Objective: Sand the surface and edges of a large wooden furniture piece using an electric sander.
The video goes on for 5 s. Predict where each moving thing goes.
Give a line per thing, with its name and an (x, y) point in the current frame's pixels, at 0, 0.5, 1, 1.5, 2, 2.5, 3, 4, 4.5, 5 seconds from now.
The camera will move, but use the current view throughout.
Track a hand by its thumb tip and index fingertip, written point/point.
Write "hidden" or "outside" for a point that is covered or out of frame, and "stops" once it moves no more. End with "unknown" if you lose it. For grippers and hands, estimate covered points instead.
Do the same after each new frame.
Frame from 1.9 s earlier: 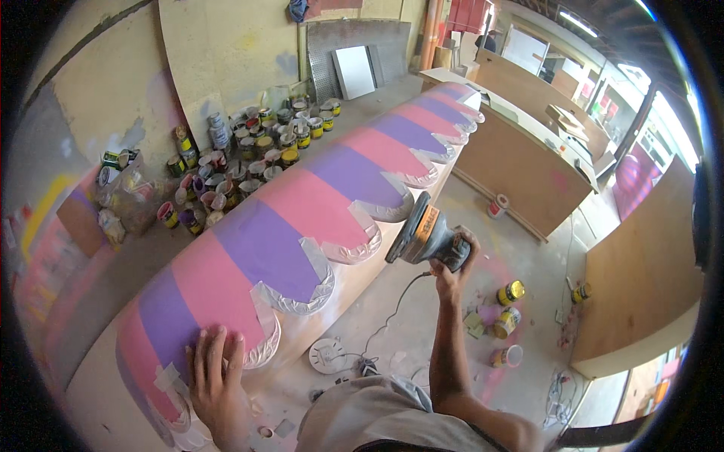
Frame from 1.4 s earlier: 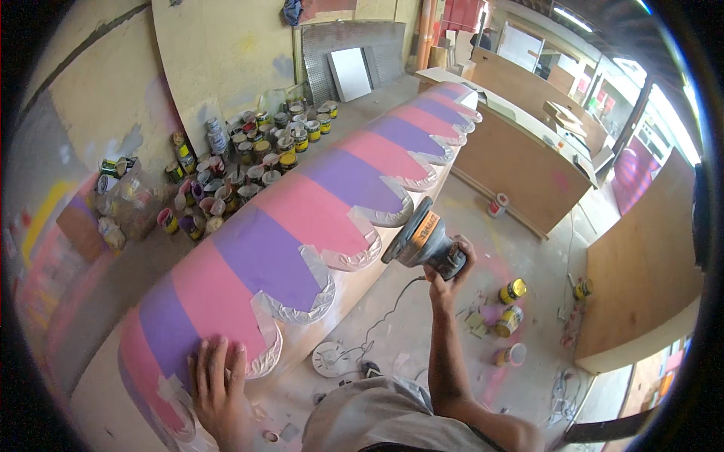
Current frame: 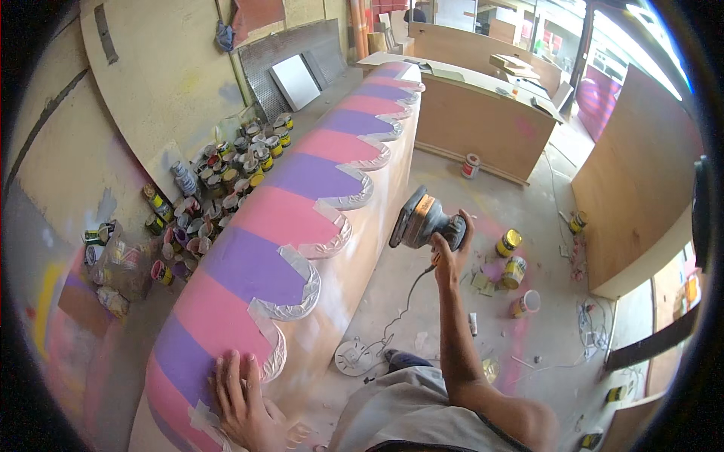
grey electric sander with orange label: (427, 223) (410, 187) (396, 190) (409, 183) (404, 181) (411, 172) (408, 173) (412, 171) (416, 171) (413, 166)
left hand: (252, 388)/(252, 357) (310, 319)/(290, 283) (301, 302)/(303, 258) (306, 299)/(304, 259) (306, 297)/(304, 259) (305, 297)/(303, 262) (302, 301)/(302, 263) (302, 301)/(303, 269) (307, 298)/(309, 268) (308, 296)/(308, 269)
right hand: (435, 236)/(459, 210) (404, 210)/(441, 185) (383, 214)/(420, 193) (403, 203)/(440, 182) (399, 204)/(435, 179) (412, 192)/(440, 169) (412, 193)/(436, 165) (425, 183)/(425, 153) (436, 176)/(425, 148) (433, 168)/(419, 143)

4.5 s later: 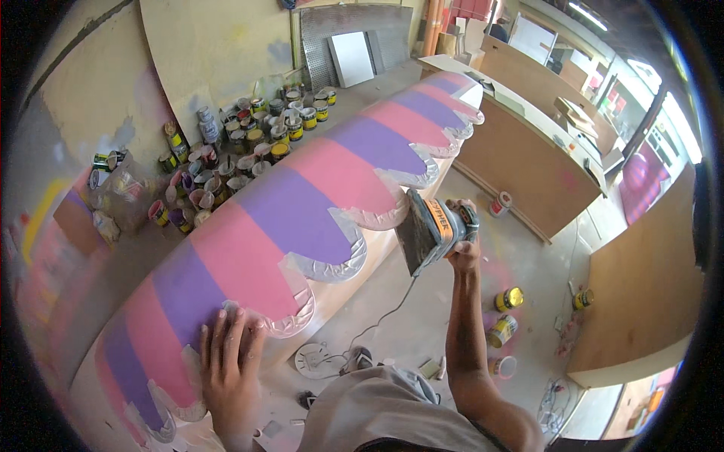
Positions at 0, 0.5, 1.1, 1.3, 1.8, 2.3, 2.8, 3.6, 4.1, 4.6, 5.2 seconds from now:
grey electric sander with orange label: (436, 227) (435, 219) (429, 244) (432, 232) (426, 240) (412, 248) (431, 233) (430, 233) (446, 250) (438, 208) (434, 210)
right hand: (457, 246)/(458, 200) (457, 233)/(453, 190) (430, 273)/(463, 231) (431, 261)/(465, 226) (421, 268)/(464, 241) (412, 273)/(457, 247) (429, 257)/(461, 220) (442, 256)/(451, 213) (440, 272)/(476, 247) (417, 233)/(467, 221) (414, 231)/(459, 225)

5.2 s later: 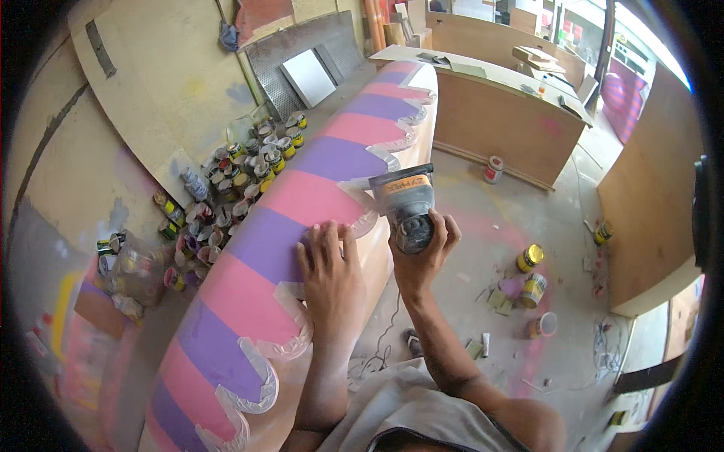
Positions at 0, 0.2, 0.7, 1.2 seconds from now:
grey electric sander with orange label: (406, 203) (402, 204) (434, 187) (415, 201)
right hand: (395, 229)/(433, 210) (394, 229)/(428, 211) (429, 211)/(468, 189) (413, 229)/(450, 201)

